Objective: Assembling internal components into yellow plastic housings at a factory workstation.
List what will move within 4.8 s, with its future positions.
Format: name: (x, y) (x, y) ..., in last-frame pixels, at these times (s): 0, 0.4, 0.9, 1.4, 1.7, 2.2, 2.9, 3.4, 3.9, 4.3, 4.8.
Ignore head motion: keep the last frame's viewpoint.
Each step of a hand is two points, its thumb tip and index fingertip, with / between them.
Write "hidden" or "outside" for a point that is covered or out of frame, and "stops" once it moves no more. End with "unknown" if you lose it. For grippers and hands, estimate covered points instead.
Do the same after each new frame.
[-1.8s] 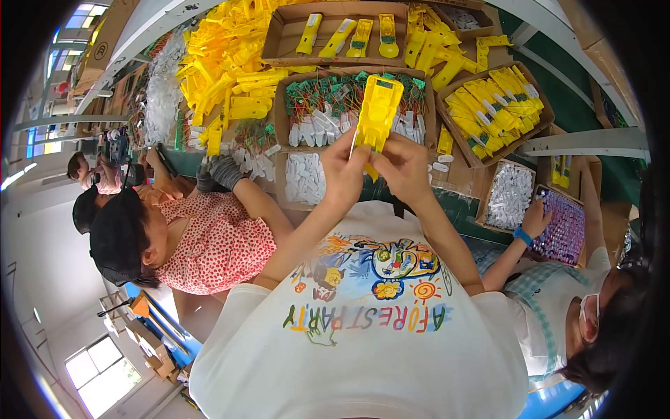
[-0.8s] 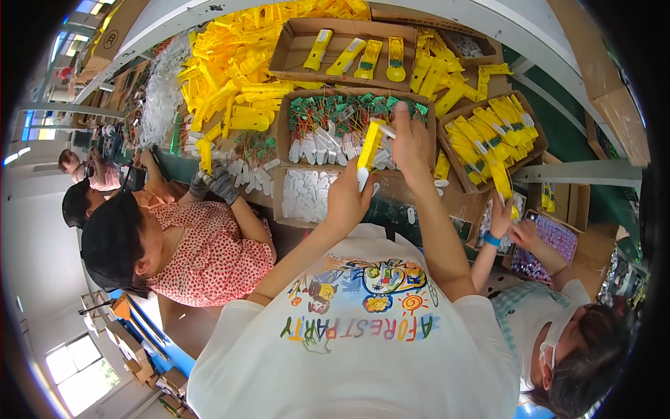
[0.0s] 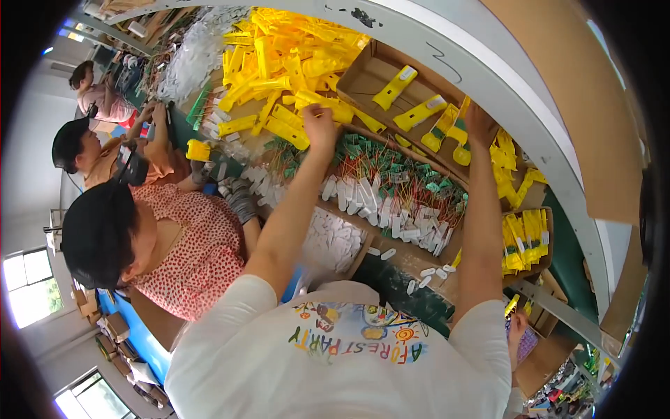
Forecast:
yellow plastic housing: hidden hidden (349, 299) (385, 283) (411, 277) (386, 259) (418, 216) (419, 232) (400, 244) (429, 245) (429, 245)
green circuit board with wired white part: hidden hidden hidden hidden hidden hidden (458, 221) (437, 261) (421, 264) (415, 269) (406, 265)
small white oval plastic piece: hidden hidden (422, 267) (430, 273) (402, 282) (374, 261) (403, 242) (403, 253) (389, 248) (406, 248) (404, 250)
left hand: (329, 111)/(320, 106) (308, 88)/(307, 82) (358, 270)/(349, 272) (381, 260)/(392, 282) (407, 273)/(416, 261) (376, 244)/(397, 247) (419, 243)/(415, 215) (432, 263)/(429, 234) (392, 232)/(417, 233) (406, 246)/(433, 234) (398, 246)/(413, 231)
right hand: (468, 94)/(478, 88) (469, 190)/(470, 186) (425, 271)/(427, 262) (431, 278)/(426, 274) (403, 285)/(401, 285) (465, 199)/(468, 198) (460, 230)/(458, 214) (437, 262)/(433, 267) (428, 271)/(426, 279) (417, 281)/(422, 288) (411, 268)/(409, 272)

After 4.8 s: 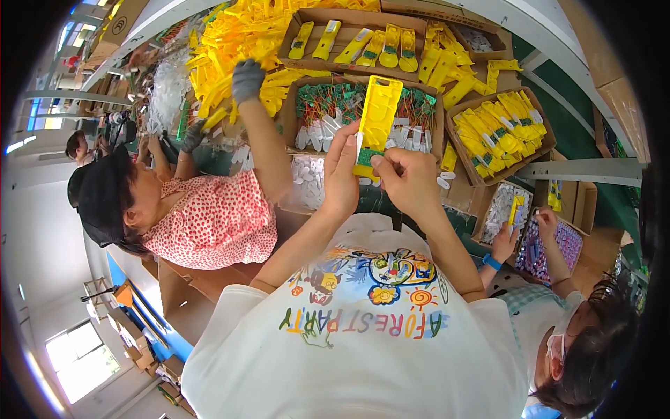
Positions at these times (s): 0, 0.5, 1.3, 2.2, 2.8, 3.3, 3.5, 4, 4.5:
yellow plastic housing: (376, 126) (370, 128) (342, 124) (371, 115) (355, 113) (348, 26) (337, 28) stops
yellow plastic housing: hidden hidden hidden hidden hidden hidden hidden (374, 162) (330, 188)
green circuit board with wired white part: (370, 158) (367, 158) (349, 143) hidden hidden hidden (336, 34) stops
left hand: (349, 139)/(361, 125) (361, 153)/(361, 126) (343, 136)/(345, 122) (380, 153)/(361, 134) (362, 144)/(353, 130) (276, 100)/(268, 96) (276, 116)/(270, 108) (366, 198)/(358, 170) (330, 195)/(339, 191)
right hand: (376, 160)/(381, 168) (369, 164)/(376, 169) (430, 151)/(398, 135) (387, 82)/(386, 99) (384, 73)/(362, 93) (360, 18)/(366, 16) (361, 76)/(359, 77) (386, 132)/(382, 131) (389, 182)/(384, 175)

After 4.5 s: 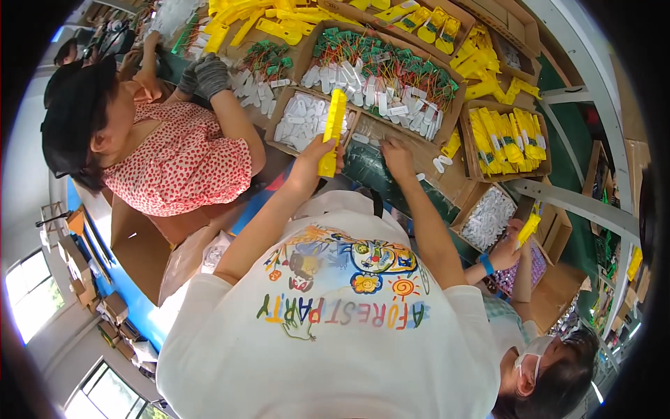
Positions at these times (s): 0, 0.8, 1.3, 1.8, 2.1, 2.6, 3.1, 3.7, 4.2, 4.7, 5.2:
yellow plastic housing: (333, 132) (355, 117) (331, 112) (365, 55) (403, 43) (345, 9) (320, 8) (366, 16) (353, 16) (401, 26) (378, 31)
green circuit board with wired white part: hidden hidden hidden (424, 88) (429, 89) (380, 47) (373, 39) (404, 60) (396, 56) (413, 67) (414, 82)
small white oval plastic piece: (375, 142) (358, 132) (323, 122) (357, 86) (393, 77) (348, 35) (328, 30) (364, 44) (359, 46) (383, 60) (367, 61)
left hand: (332, 139)/(340, 139) (343, 121)/(364, 129) (321, 107)/(344, 118) (384, 89)/(370, 77) (422, 89)/(410, 60) (389, 47)/(368, 24) (370, 29)/(342, 15) (396, 57)/(378, 31) (384, 48)/(362, 29) (405, 71)/(395, 41) (406, 79)/(393, 49)
right hand: (383, 148)/(380, 140) (359, 134)/(360, 143) (393, 85)/(394, 87) (429, 89)/(433, 83) (438, 91)/(434, 86) (415, 88)/(397, 96) (399, 102)/(397, 88) (407, 74)/(406, 66) (418, 66)/(410, 63) (499, 83)/(490, 50) (418, 94)/(410, 93)

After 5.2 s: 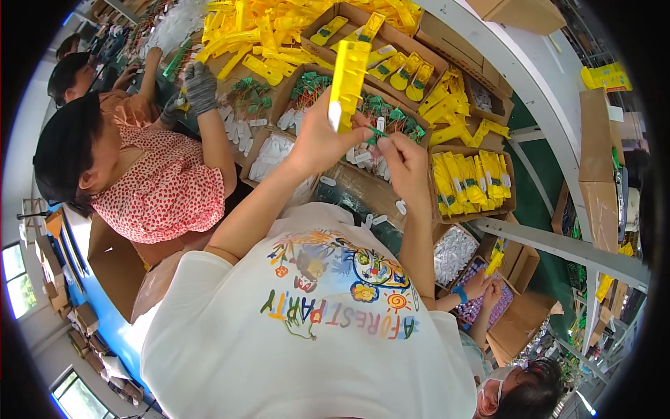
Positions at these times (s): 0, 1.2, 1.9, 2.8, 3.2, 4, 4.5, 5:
yellow plastic housing: (348, 86) (343, 118) (373, 128) (367, 137) (371, 137) (380, 142) (389, 140) (373, 142)
green circuit board with wired white part: (377, 135) (370, 144) (359, 155) (356, 164) (360, 163) (376, 174) (379, 172) (367, 160)
left hand: (369, 133)/(360, 104) (346, 120)/(355, 114) (351, 136)/(369, 122) (359, 159)/(363, 133) (359, 156)/(370, 140) (369, 161)/(375, 144) (374, 160)/(385, 134) (368, 151)/(374, 139)
right hand: (380, 145)/(374, 144) (380, 147)/(377, 159) (366, 160)/(373, 170) (363, 176)/(369, 187) (362, 170)/(365, 163) (377, 175)/(375, 172) (384, 174)/(382, 172) (375, 168)/(373, 178)

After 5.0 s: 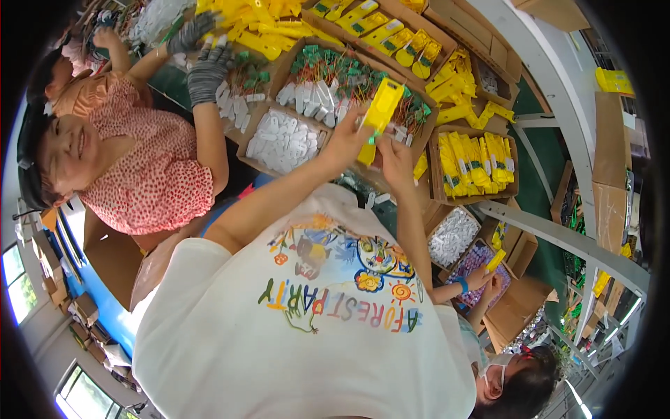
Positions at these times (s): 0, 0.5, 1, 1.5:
yellow plastic housing: (378, 119) (399, 131) (390, 124) (390, 121)
green circuit board with wired white part: (372, 138) (381, 152) (379, 140) (375, 138)
small white oval plastic piece: hidden (373, 140) (372, 132) (371, 124)
left hand: (373, 129)/(379, 117) (376, 154)/(390, 122) (377, 146)/(387, 115) (364, 125)/(386, 119)
right hand: (380, 146)/(377, 156) (379, 149)/(375, 148) (379, 137)/(374, 141) (384, 132)/(371, 136)

